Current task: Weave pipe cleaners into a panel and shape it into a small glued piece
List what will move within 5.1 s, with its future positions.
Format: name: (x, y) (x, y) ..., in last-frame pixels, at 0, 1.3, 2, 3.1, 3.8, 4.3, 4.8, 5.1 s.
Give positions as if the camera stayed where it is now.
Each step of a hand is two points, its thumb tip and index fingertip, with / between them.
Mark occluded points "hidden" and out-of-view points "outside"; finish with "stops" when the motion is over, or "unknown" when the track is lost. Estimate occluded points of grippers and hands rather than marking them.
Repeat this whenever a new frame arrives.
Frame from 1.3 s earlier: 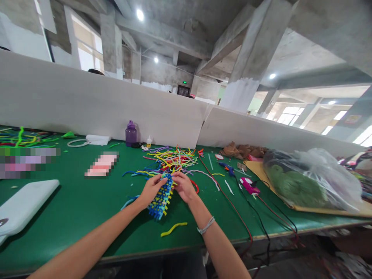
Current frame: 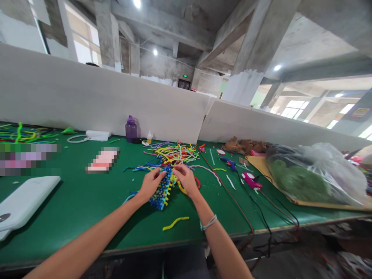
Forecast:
right hand: (174, 172)/(171, 169) (173, 176)/(171, 175) (172, 178)/(173, 173) (174, 172)/(173, 173) (170, 180)/(172, 177) (172, 177)/(173, 175) (172, 179)/(169, 180) (172, 174)/(172, 174)

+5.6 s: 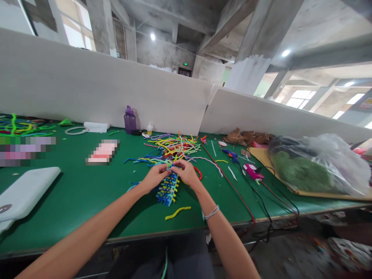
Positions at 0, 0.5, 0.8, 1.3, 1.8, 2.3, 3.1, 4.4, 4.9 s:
left hand: (173, 171)/(169, 175) (172, 171)/(167, 175) (172, 173)/(170, 176) (174, 172)/(172, 175) (172, 169)/(167, 174) (171, 168)/(167, 172) (169, 165)/(166, 170) (172, 168)/(168, 173) (168, 160)/(171, 169)

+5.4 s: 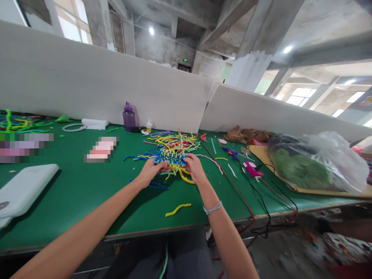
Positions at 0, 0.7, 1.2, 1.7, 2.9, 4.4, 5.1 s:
blue and yellow woven pipe cleaner panel: (171, 159) (172, 160) (170, 161) (170, 161) (168, 163) (170, 166) (172, 169)
left hand: (170, 163)/(170, 161) (169, 159)/(169, 161) (169, 161)/(169, 158) (170, 162)/(169, 160) (170, 162)/(170, 160) (172, 165)/(172, 164) (174, 168)/(173, 170)
right hand: (183, 158)/(184, 157) (180, 160)/(182, 161) (181, 160)/(181, 158) (182, 157)/(180, 158) (179, 162)/(177, 162) (177, 162)/(174, 163) (175, 169)/(177, 167)

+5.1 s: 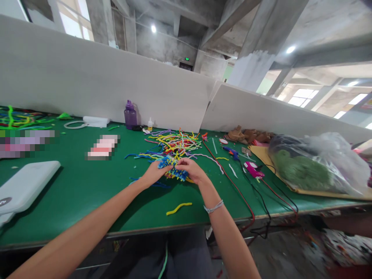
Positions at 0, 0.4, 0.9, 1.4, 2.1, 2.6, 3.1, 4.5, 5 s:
blue and yellow woven pipe cleaner panel: (173, 168) (173, 167) (173, 169) (174, 169) (174, 171) (174, 172) (175, 176) stops
left hand: (175, 167)/(174, 168) (174, 167)/(174, 166) (176, 169)/(176, 168) (176, 168)/(176, 166) (175, 171)/(176, 168) (176, 173)/(175, 172) (174, 176)/(174, 174) stops
right hand: (176, 167)/(178, 165) (176, 167)/(177, 163) (176, 164)/(176, 163) (177, 161)/(176, 163) (175, 164)/(174, 164) (175, 166)/(173, 168) (173, 169)/(173, 170) stops

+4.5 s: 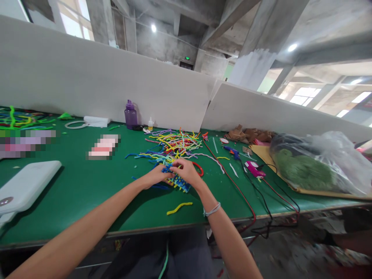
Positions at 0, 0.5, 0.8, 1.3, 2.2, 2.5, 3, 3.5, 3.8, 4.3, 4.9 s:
left hand: (176, 175)/(177, 174) (176, 176)/(177, 174) (177, 178)/(176, 177) (177, 177)/(176, 176) (177, 177)/(175, 177) (174, 168)/(171, 171) (174, 168)/(172, 170) (174, 168)/(172, 171) (175, 168)/(169, 173) stops
right hand: (171, 168)/(171, 168) (172, 168)/(171, 169) (173, 168)/(173, 170) (174, 167)/(174, 170) (172, 166)/(172, 167) (177, 161)/(178, 161) (178, 160)/(178, 162) (176, 164)/(177, 159) (176, 164)/(177, 162) (177, 163)/(176, 163) (175, 165)/(174, 161)

